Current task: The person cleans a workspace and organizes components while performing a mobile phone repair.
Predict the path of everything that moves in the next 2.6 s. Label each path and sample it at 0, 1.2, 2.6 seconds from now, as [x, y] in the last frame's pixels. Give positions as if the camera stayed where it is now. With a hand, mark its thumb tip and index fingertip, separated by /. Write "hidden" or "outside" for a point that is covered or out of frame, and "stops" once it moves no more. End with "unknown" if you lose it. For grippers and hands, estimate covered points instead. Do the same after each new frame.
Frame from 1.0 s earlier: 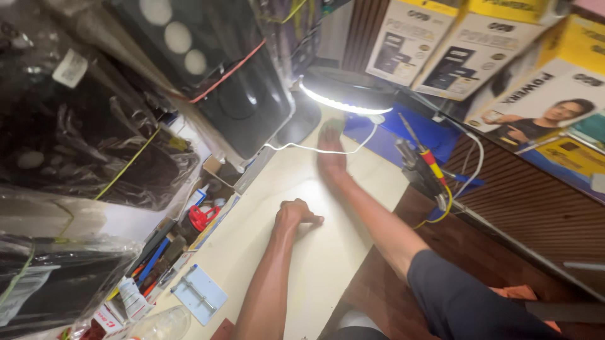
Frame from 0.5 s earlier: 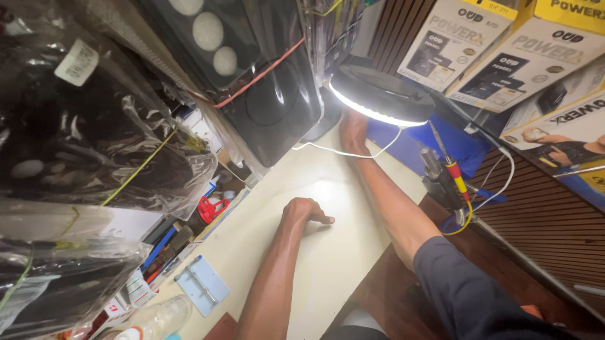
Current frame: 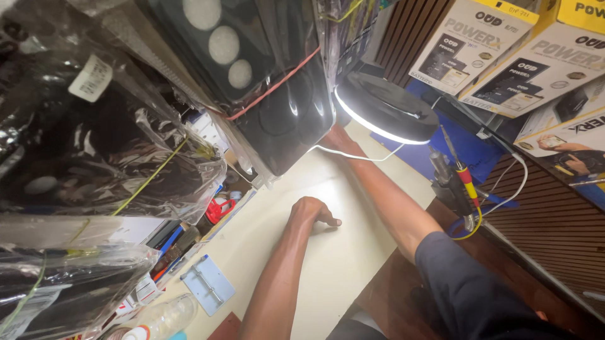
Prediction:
right hand: [308, 123]/[315, 99] [334, 135]/[326, 119] [342, 92]/[346, 80]

